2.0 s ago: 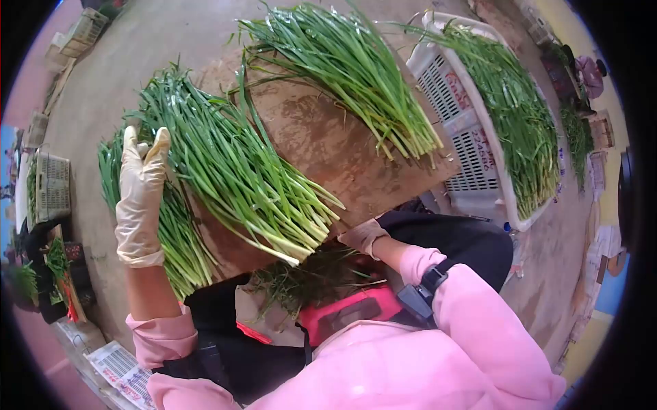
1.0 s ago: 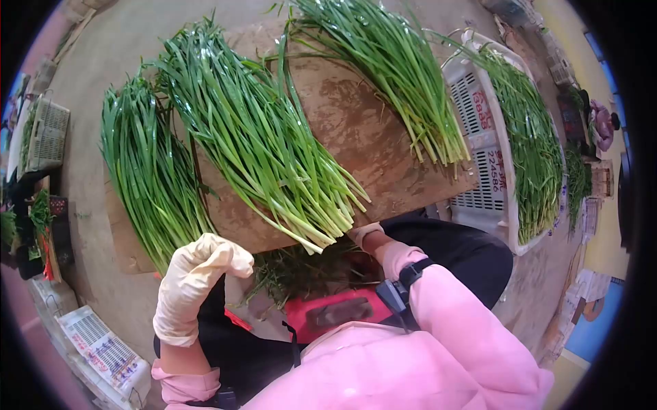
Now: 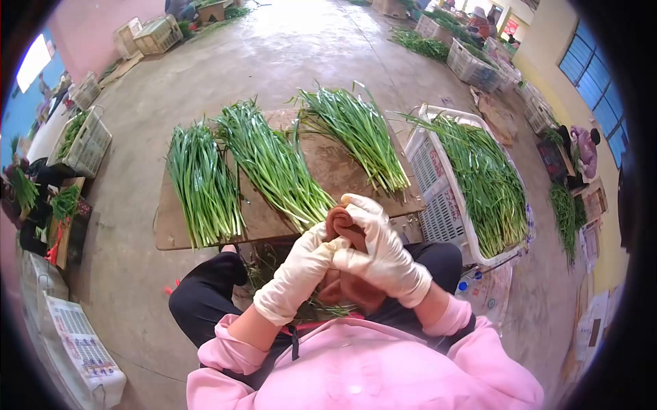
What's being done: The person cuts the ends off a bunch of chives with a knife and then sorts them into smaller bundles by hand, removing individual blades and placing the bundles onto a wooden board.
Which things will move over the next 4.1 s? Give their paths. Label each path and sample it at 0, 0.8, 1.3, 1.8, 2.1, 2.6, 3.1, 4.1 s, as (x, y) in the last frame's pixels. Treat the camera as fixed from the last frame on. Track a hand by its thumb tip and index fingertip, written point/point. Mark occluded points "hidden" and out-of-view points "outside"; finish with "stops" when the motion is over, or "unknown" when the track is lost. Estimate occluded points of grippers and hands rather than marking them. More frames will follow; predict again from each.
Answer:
reddish-brown cloth: (349, 251) (329, 217) (321, 229) (340, 221) (347, 242) (344, 232) (314, 219) (365, 219)
left hand: (347, 242)/(354, 221) (282, 198)/(292, 176) (285, 197)/(296, 176) (300, 178)/(306, 156) (301, 184)/(309, 171) (299, 177)/(305, 164) (280, 189)/(287, 169) (258, 189)/(253, 180)
right hand: (335, 255)/(342, 212) (296, 203)/(282, 187) (299, 197)/(292, 186) (334, 201)/(328, 184) (344, 230)/(336, 219) (336, 212)/(328, 198) (292, 233)/(288, 217) (354, 185)/(354, 184)

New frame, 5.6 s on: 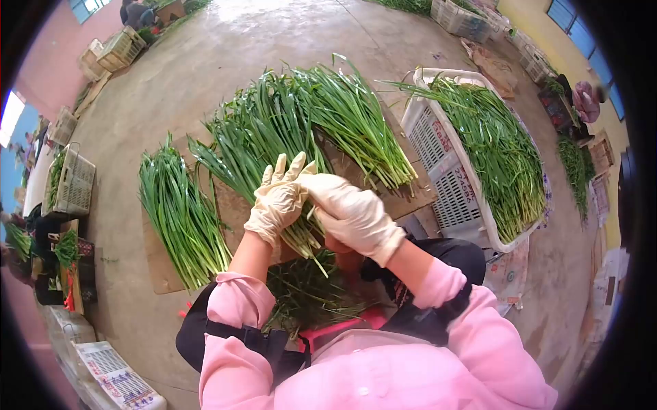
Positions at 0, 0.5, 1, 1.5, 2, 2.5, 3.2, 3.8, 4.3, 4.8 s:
reddish-brown cloth: (344, 251) (350, 265) (351, 291) (333, 273) (334, 279) (336, 285) stops
large pile of chives: (275, 154) (281, 169) (285, 170) (282, 167) stops
thin bundle of chives: hidden hidden hidden hidden (274, 246) (124, 323) (245, 254) (245, 258) (251, 269) (257, 264)
left hand: (305, 190)/(314, 164) (299, 186)/(305, 159) (286, 192)/(293, 166) (278, 193)/(284, 167) (251, 276)/(271, 275) (151, 339)/(168, 342) (277, 294)/(283, 295) (286, 306)/(292, 300) (284, 305)/(301, 303) (285, 302)/(294, 308)
right hand: (325, 210)/(310, 182) (342, 260)/(329, 224) (320, 268)/(309, 260) (332, 312)/(330, 293) (289, 291)/(295, 321) (287, 281)/(291, 270) (285, 301)/(294, 297) (275, 302)/(272, 287) (331, 261)/(332, 257) (285, 307)/(298, 315)

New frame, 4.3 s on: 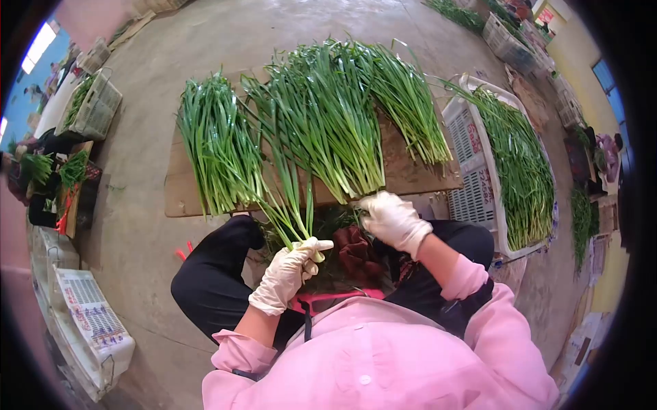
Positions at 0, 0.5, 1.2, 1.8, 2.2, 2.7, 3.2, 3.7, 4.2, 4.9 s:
thin bundle of chives: (287, 200) (296, 195) (301, 193) (285, 196) (172, 121) (206, 142) hidden hidden hidden hidden
left hand: (313, 243)/(328, 246) (312, 242)/(320, 250) (307, 221)/(337, 232) (318, 229)/(316, 236) (205, 157)/(204, 163) (219, 156)/(205, 153) (194, 181)/(195, 164) (195, 181)/(199, 171) stops
right hand: (367, 210)/(366, 208) (316, 243)/(324, 256) (315, 257)/(318, 269) (319, 288)/(325, 289) (335, 262)/(343, 264) (347, 240)/(346, 247) (324, 238)/(316, 239) (200, 189)/(184, 172) (206, 193)/(200, 179) (198, 192)/(195, 192)

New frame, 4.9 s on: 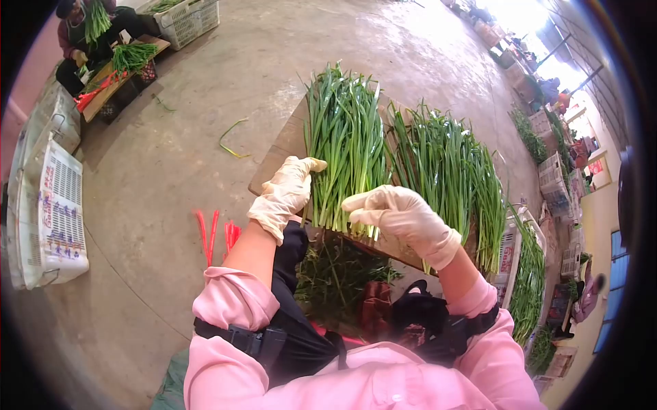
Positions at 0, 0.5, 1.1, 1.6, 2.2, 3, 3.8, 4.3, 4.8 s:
thick bundle of chives: hidden hidden hidden (434, 201) (432, 217) (431, 216) (431, 213) (440, 218) (419, 217)
left hand: (306, 172)/(320, 166) (305, 177)/(318, 167) (322, 165)/(327, 140) (411, 257)/(409, 252) (417, 276)/(421, 270) (421, 284)/(426, 274) (418, 253)/(421, 263) (418, 250)/(418, 261) (411, 246)/(412, 251)
right hand: (363, 211)/(358, 208) (328, 183)/(330, 186) (456, 277)/(449, 273) (422, 267)/(433, 265) (437, 276)/(423, 284) (416, 254)/(418, 258) (420, 256)/(423, 261) (445, 280)/(442, 282) (431, 338)/(430, 329)

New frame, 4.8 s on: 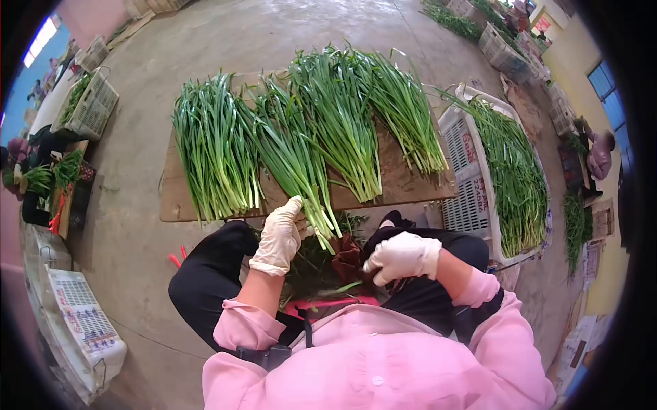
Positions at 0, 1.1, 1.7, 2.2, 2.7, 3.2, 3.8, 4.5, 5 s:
left hand: (297, 195)/(309, 199) (289, 198)/(294, 206) (280, 202)/(295, 207) (285, 197)/(296, 203) (288, 202)/(300, 206) (289, 204)/(301, 206) (289, 198)/(302, 199) (299, 200)/(310, 200) (283, 198)/(288, 203)
right hand: (375, 278)/(376, 268) (338, 216)/(344, 227) (302, 208)/(317, 201) (321, 249)/(327, 252) (319, 231)/(336, 236) (327, 192)/(344, 189) (317, 258)/(332, 280) (318, 235)/(313, 251) (357, 231)/(357, 240)

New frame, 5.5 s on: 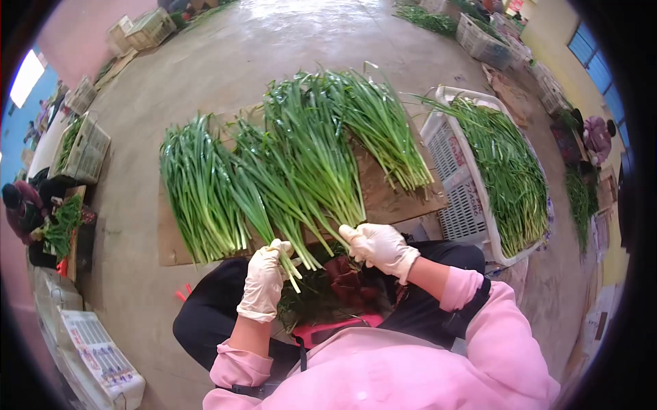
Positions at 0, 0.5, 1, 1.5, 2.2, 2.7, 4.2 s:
thick bundle of chives: (269, 200) (273, 192) (283, 193) (289, 203) (308, 213) (294, 235) (240, 232)
left hand: (277, 241)/(284, 244) (284, 239)/(291, 243) (296, 229)/(309, 239) (297, 212)/(296, 221) (311, 207)/(312, 201) (292, 212)/(294, 203) (215, 207)/(230, 198)
right hand: (342, 232)/(355, 251) (354, 233)/(366, 250) (303, 236)/(298, 261) (334, 281)/(340, 282) (355, 279)/(362, 279) (343, 313)/(353, 301) (336, 252)/(335, 229)

